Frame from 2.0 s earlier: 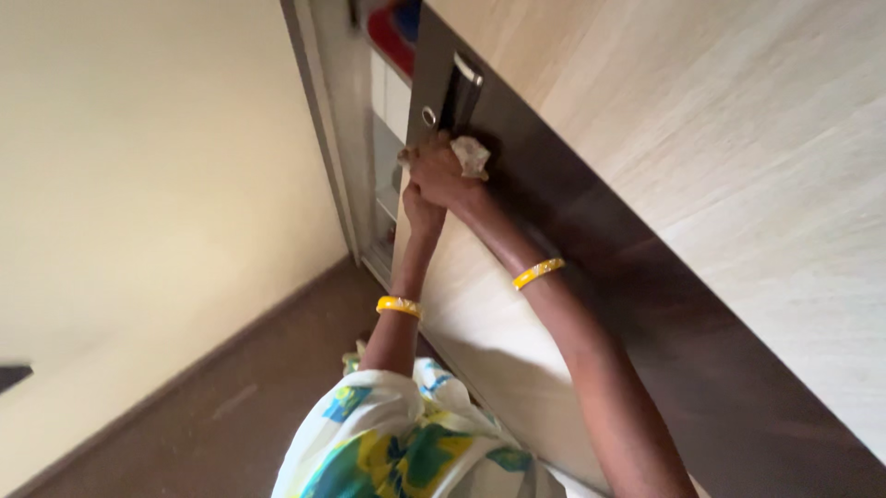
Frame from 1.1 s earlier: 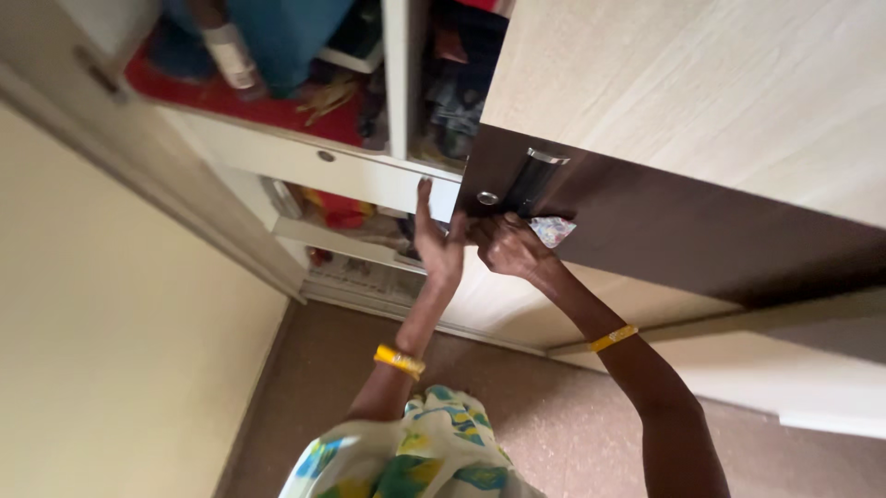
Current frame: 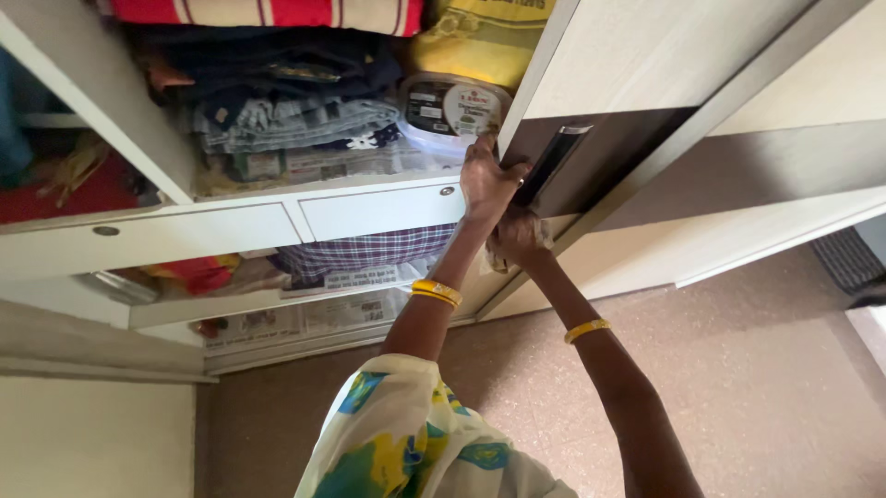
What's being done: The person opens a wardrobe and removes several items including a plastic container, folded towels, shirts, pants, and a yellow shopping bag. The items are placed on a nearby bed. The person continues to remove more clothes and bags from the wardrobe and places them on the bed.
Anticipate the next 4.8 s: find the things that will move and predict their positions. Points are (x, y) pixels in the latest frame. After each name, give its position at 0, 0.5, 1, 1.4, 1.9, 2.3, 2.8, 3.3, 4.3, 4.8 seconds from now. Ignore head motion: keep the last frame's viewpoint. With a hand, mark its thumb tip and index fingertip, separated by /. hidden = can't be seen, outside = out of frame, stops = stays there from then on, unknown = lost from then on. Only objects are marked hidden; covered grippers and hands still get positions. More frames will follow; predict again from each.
crumpled beige cloth: (509, 246) (524, 249) (487, 221) (451, 240) (394, 168) (367, 231) (330, 209) (354, 246) (332, 243) (262, 315)
plastic Lion dates container: (454, 109) (454, 109) (454, 109) (454, 109) (454, 109) (454, 109) (454, 109) (454, 109) (440, 137) (319, 265)
left hand: (529, 168)/(496, 141) (565, 163)/(537, 137) (558, 166)/(533, 135) (425, 232)/(414, 207) (387, 292)/(380, 276) (369, 322)/(366, 306) (339, 289)/(329, 273) (335, 250)/(326, 242) (318, 247)/(304, 238) (278, 323)/(277, 301)
right hand: (487, 225)/(492, 213) (511, 221)/(522, 222) (488, 228)/(501, 217) (457, 223)/(453, 212) (387, 179)/(372, 153) (373, 215)/(349, 212) (332, 224)/(303, 223) (393, 187)/(375, 189) (472, 187)/(469, 172) (353, 221)/(349, 224)

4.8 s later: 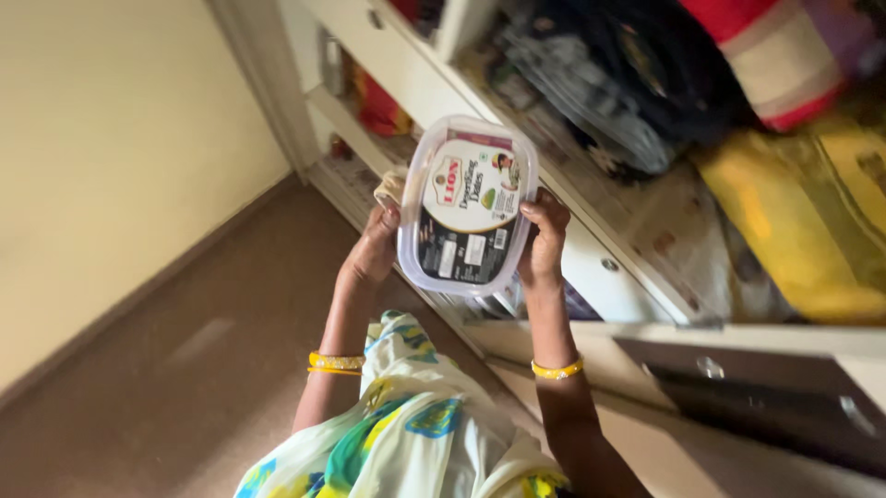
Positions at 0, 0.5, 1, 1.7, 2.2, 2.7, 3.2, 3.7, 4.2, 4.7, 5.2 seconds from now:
crumpled beige cloth: (392, 190) (291, 275) (249, 376) (446, 238) (441, 218) (420, 222) (363, 260) (218, 490) outside outside outside
plastic Lion dates container: (468, 206) (367, 263) (321, 338) (520, 225) (516, 205) (490, 203) (407, 235) (215, 428) outside outside outside
folded pink and red checked sheet: (768, 55) (768, 55) (768, 55) (764, 47) (808, 13) (798, 7) (596, 140) outside outside outside outside
left hand: (395, 208)/(409, 193) (333, 283)/(323, 246) (290, 373)/(275, 338) (488, 244)/(476, 215) (484, 222)/(470, 191) (463, 222)/(453, 195) (397, 256)/(389, 231) (228, 484)/(224, 458) outside outside outside
right hand: (531, 208)/(524, 206) (417, 238)/(407, 233) (402, 271)/(393, 278) (776, 119)/(750, 99) (814, 19)/(792, 1) outside (667, 182)/(671, 157) (338, 393)/(307, 385) outside outside outside

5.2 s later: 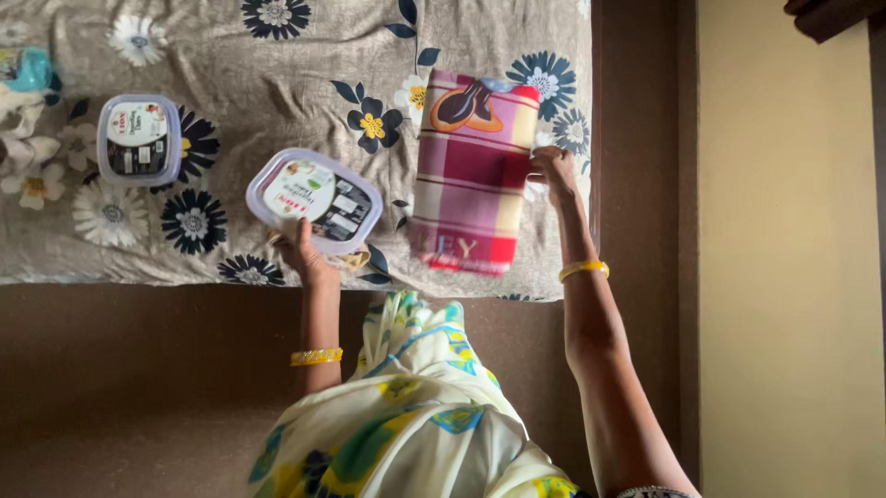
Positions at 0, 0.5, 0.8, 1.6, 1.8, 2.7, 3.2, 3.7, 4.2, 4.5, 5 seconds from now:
crumpled beige cloth: (332, 257) (346, 190) (349, 146) (335, 111) (330, 110) hidden hidden hidden hidden hidden hidden
plastic Lion dates container: (314, 201) (369, 183) (387, 151) (373, 148) stops
left hand: (307, 222)/(284, 222) (356, 187)/(339, 183) (365, 149)/(330, 150) (349, 130)/(332, 139) (344, 129)/(301, 113) (658, 426)/(673, 403) outside outside outside outside outside
right hand: (533, 156)/(532, 149) (463, 210)/(485, 206) (460, 208)/(486, 203) (470, 212)/(484, 208) (469, 205)/(473, 205) (641, 434)/(645, 425) outside outside outside outside outside

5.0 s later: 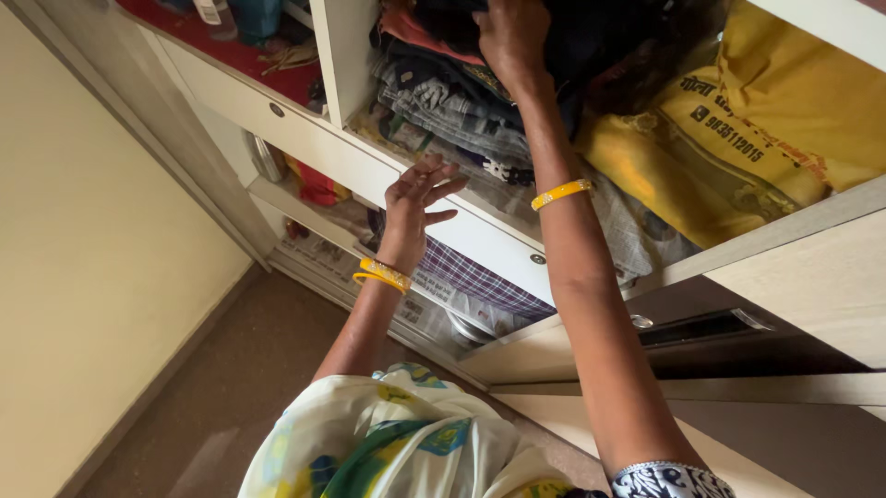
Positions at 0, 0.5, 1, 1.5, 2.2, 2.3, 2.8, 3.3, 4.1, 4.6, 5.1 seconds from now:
folded navy cloth: (554, 28) (567, 56) (494, 115) (499, 132) (252, 299) (200, 375) outside outside outside outside hidden
folded light grey cloth: hidden (466, 47) hidden hidden hidden hidden outside outside outside outside outside
left hand: (429, 172)/(439, 158) (423, 110)/(465, 102) (391, 154)/(419, 135) (413, 193)/(426, 176) (268, 336)/(262, 319) (240, 383)/(232, 366) outside outside outside outside outside
right hand: (476, 12)/outside (552, 60)/(564, 48) (453, 214)/(464, 179) (491, 185)/(504, 156) (284, 343)/(261, 318) (241, 398)/(211, 377) outside outside outside outside outside

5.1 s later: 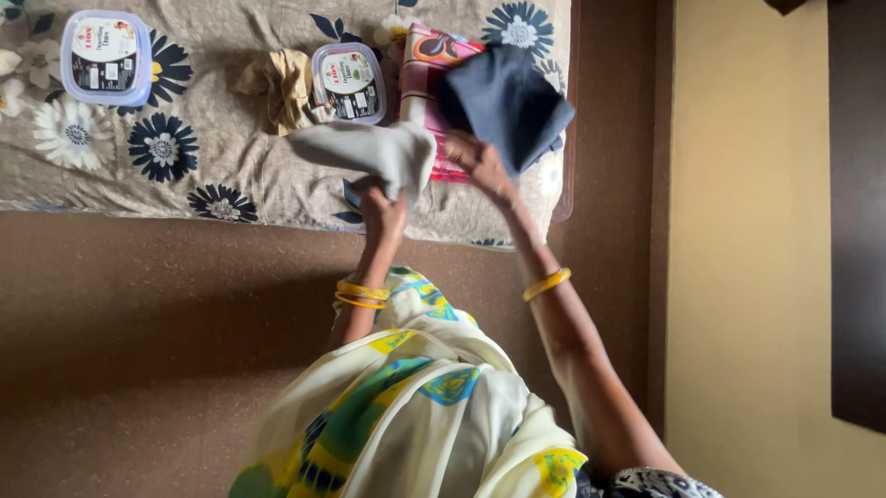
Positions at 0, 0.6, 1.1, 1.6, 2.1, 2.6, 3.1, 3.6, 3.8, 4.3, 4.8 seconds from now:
folded navy cloth: (505, 108) (486, 41) (486, 41) (486, 41) (486, 41) hidden hidden hidden hidden hidden hidden
folded light grey cloth: (374, 152) (467, 124) (477, 57) (463, 75) (463, 75) hidden hidden hidden hidden hidden hidden
left hand: (405, 190)/(390, 177) (470, 194)/(449, 158) (371, 141)/(376, 125) (425, 165)/(431, 156) (575, 303)/(587, 300) (655, 495)/outside outside outside outside outside outside
right hand: (447, 150)/(449, 135) (509, 125)/(500, 124) (533, 23)/(512, 18) (503, 194)/(498, 194) (593, 326)/(588, 320) outside outside outside outside outside outside

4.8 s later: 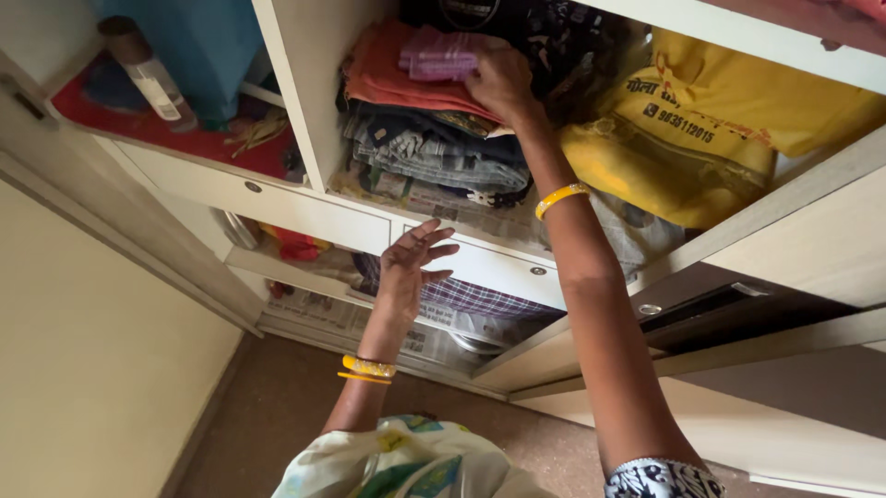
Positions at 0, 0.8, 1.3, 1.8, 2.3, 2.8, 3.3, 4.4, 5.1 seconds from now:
purple-pink striped towel: (443, 54) (379, 209) (402, 225) (411, 234) (411, 240) hidden hidden outside outside
cloth stack with coral-red top: (413, 77) (413, 77) (435, 72) (434, 77) (430, 48) (354, 274) (260, 452) outside outside
left hand: (425, 238)/(437, 226) (360, 219)/(361, 206) (388, 241)/(381, 221) (397, 246)/(391, 229) (387, 254)/(388, 239) (341, 314)/(352, 292) (314, 496)/(309, 471) outside outside
right hand: (469, 74)/(473, 63) (416, 221)/(414, 202) (459, 96)/(466, 96) (455, 125)/(457, 94) (477, 68)/(484, 58) (393, 335)/(362, 305) outside outside outside

